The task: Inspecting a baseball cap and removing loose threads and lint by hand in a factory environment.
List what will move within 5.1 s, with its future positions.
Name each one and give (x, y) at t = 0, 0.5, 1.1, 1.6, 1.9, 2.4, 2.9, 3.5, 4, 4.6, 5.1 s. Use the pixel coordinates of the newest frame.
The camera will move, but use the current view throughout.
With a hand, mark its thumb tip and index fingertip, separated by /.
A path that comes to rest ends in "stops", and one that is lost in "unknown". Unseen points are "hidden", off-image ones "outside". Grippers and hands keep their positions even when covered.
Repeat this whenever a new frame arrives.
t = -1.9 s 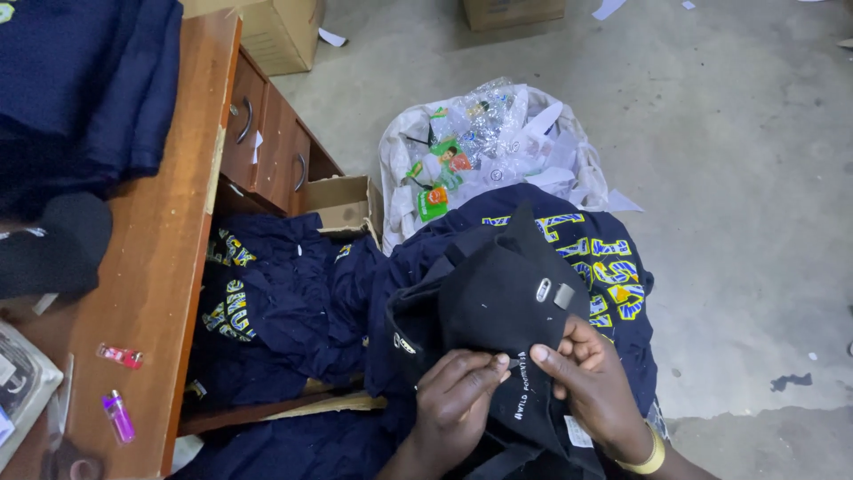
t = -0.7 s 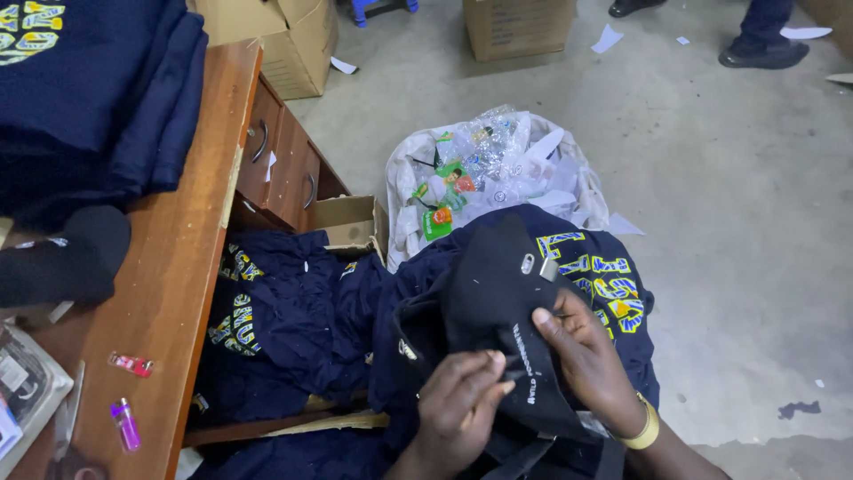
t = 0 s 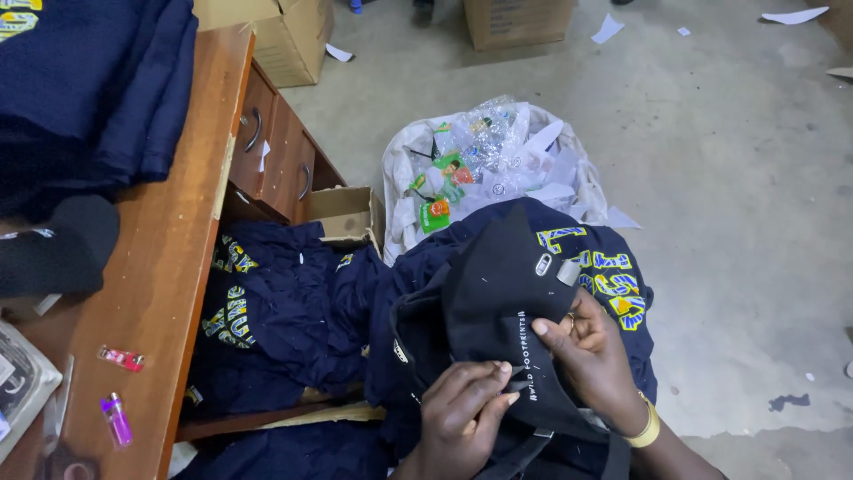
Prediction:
black baseball cap: (513, 307) (514, 310) (516, 308) (491, 305) (487, 310) (537, 220) (458, 227) (475, 243) (483, 247) (487, 251) (484, 256)
purple thread snips: (513, 379) (514, 376) (492, 416) (532, 428) (559, 435) (317, 289) hidden hidden (495, 361) (483, 330) (422, 322)
left hand: (514, 388)/(511, 376) (514, 380)/(512, 371) (530, 426)/(523, 380) outside/(642, 461) (593, 438)/(593, 437) (358, 268)/(362, 248) (454, 297)/(482, 252) (489, 333)/(516, 292) (538, 333)/(508, 316) (514, 329)/(533, 314) (500, 333)/(531, 339)
right hand: (538, 325)/(546, 311) (540, 326)/(551, 320) (539, 324)/(543, 302) (509, 313)/(517, 284) (508, 278)/(524, 269) (520, 236)/(567, 258) (530, 264)/(551, 284) (540, 294)/(525, 312) (536, 304)/(509, 329) (546, 306)/(538, 340) (532, 310)/(523, 343)

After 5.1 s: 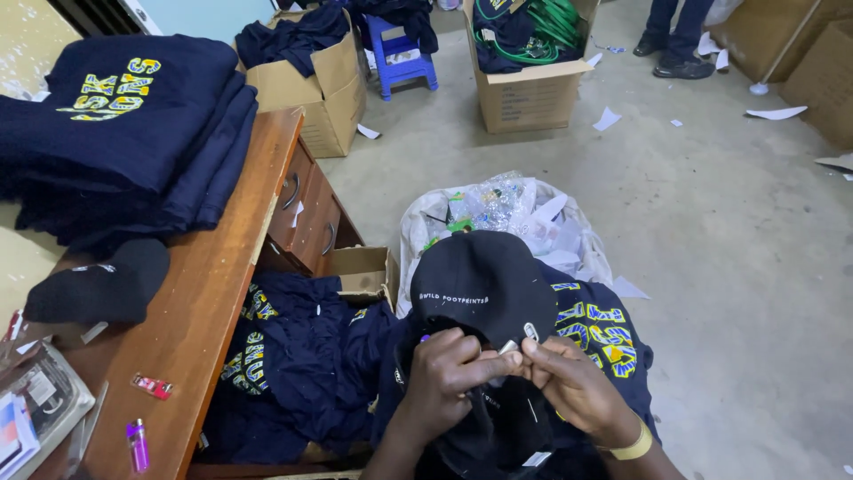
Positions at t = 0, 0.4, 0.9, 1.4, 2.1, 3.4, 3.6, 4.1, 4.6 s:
purple thread snips: (429, 341) (433, 351) (439, 365) (446, 380) (452, 388) (460, 397) (464, 396) (462, 390) (468, 382)
left hand: (494, 354)/(519, 359) (514, 360)/(508, 340) (513, 367)/(517, 351) (494, 391)/(492, 388) (504, 379)/(494, 374) (501, 376)/(502, 370) (505, 380)/(502, 375) (501, 375)/(495, 383) (514, 377)/(500, 379)
right hand: (523, 340)/(516, 369) (526, 340)/(549, 385) (514, 353)/(500, 372) (521, 354)/(520, 364) (529, 360)/(524, 363) (522, 371)/(519, 373) (512, 379)/(523, 385) (515, 375)/(519, 379) (520, 370)/(519, 369)

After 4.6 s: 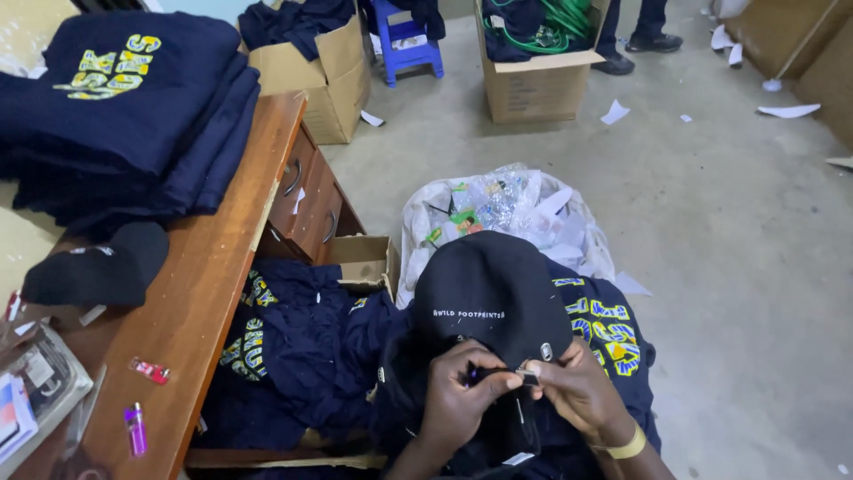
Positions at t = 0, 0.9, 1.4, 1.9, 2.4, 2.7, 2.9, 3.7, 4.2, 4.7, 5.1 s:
black baseball cap: (490, 299) (497, 295) (504, 285) (501, 286) (531, 272) (513, 276) (511, 277) (536, 264) (540, 383) (506, 360) (475, 351)
purple thread snips: (473, 377) (476, 379) hidden hidden hidden (477, 359) (473, 356) (459, 330) (450, 314) (404, 320) (363, 352)
left hand: (521, 374)/(506, 376) (519, 370)/(516, 377) (515, 388)/(533, 360) (539, 368)/(539, 369) (504, 360)/(512, 338) (517, 347)/(501, 339) (519, 347)/(501, 332) (411, 286)/(426, 277) (472, 282)/(506, 270) (432, 329)/(456, 299) (392, 347)/(405, 328)
right hand: (526, 366)/(525, 365) (528, 361)/(534, 362) (526, 356)/(529, 361) (520, 354)/(546, 373) (540, 328)/(564, 361) (525, 355)/(523, 346) (535, 390)/(536, 350) (578, 303)/(560, 285) (484, 270)/(479, 273) (514, 254)/(523, 276) (703, 338)/(572, 305)

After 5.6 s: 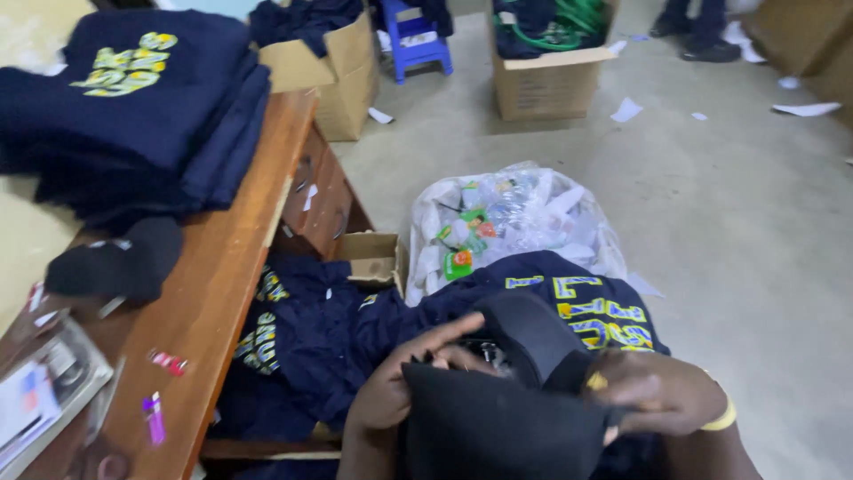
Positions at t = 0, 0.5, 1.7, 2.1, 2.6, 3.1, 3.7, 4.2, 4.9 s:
black baseball cap: (507, 420) (361, 298) (169, 275) stops
black baseball cap: (520, 340) (520, 340) (489, 371) (496, 372) (493, 379) (514, 356) (525, 333) stops
purple thread snips: (424, 361) (303, 357) hidden hidden hidden hidden (526, 394) (532, 407) (545, 405)
left hand: (443, 360)/(478, 319) (306, 328)/(296, 325) (450, 376)/(480, 336) (454, 352)/(469, 334) (457, 357)/(463, 349) (479, 315)/(467, 302) (544, 392)/(536, 346) (547, 414)/(536, 386) (548, 410)/(542, 396)
right hand: (609, 432)/(604, 436) (554, 315)/(553, 253) (507, 387)/(497, 363) (512, 386)/(507, 360) (501, 386)/(507, 353) (546, 380)/(548, 376) (566, 356)/(572, 388) (566, 362)/(566, 379) (560, 366)/(561, 381)

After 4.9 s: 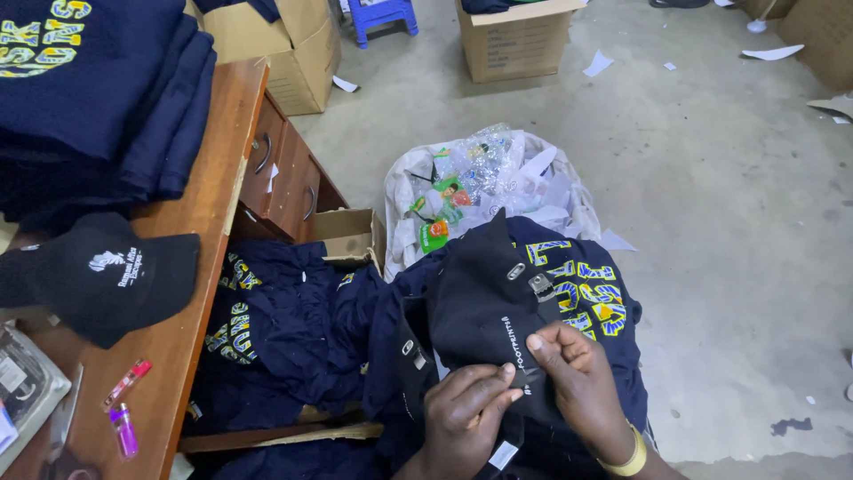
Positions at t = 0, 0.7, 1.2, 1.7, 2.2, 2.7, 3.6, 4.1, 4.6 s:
purple thread snips: (517, 381) (513, 378) (510, 381) (502, 389) (504, 388) (498, 392) (516, 381) stops
right hand: (532, 339)/(534, 354) (542, 341)/(544, 356) (544, 343)/(545, 349) (546, 344)/(546, 352) (546, 345)/(548, 351) (546, 344)/(548, 352) (545, 348)/(548, 357) stops

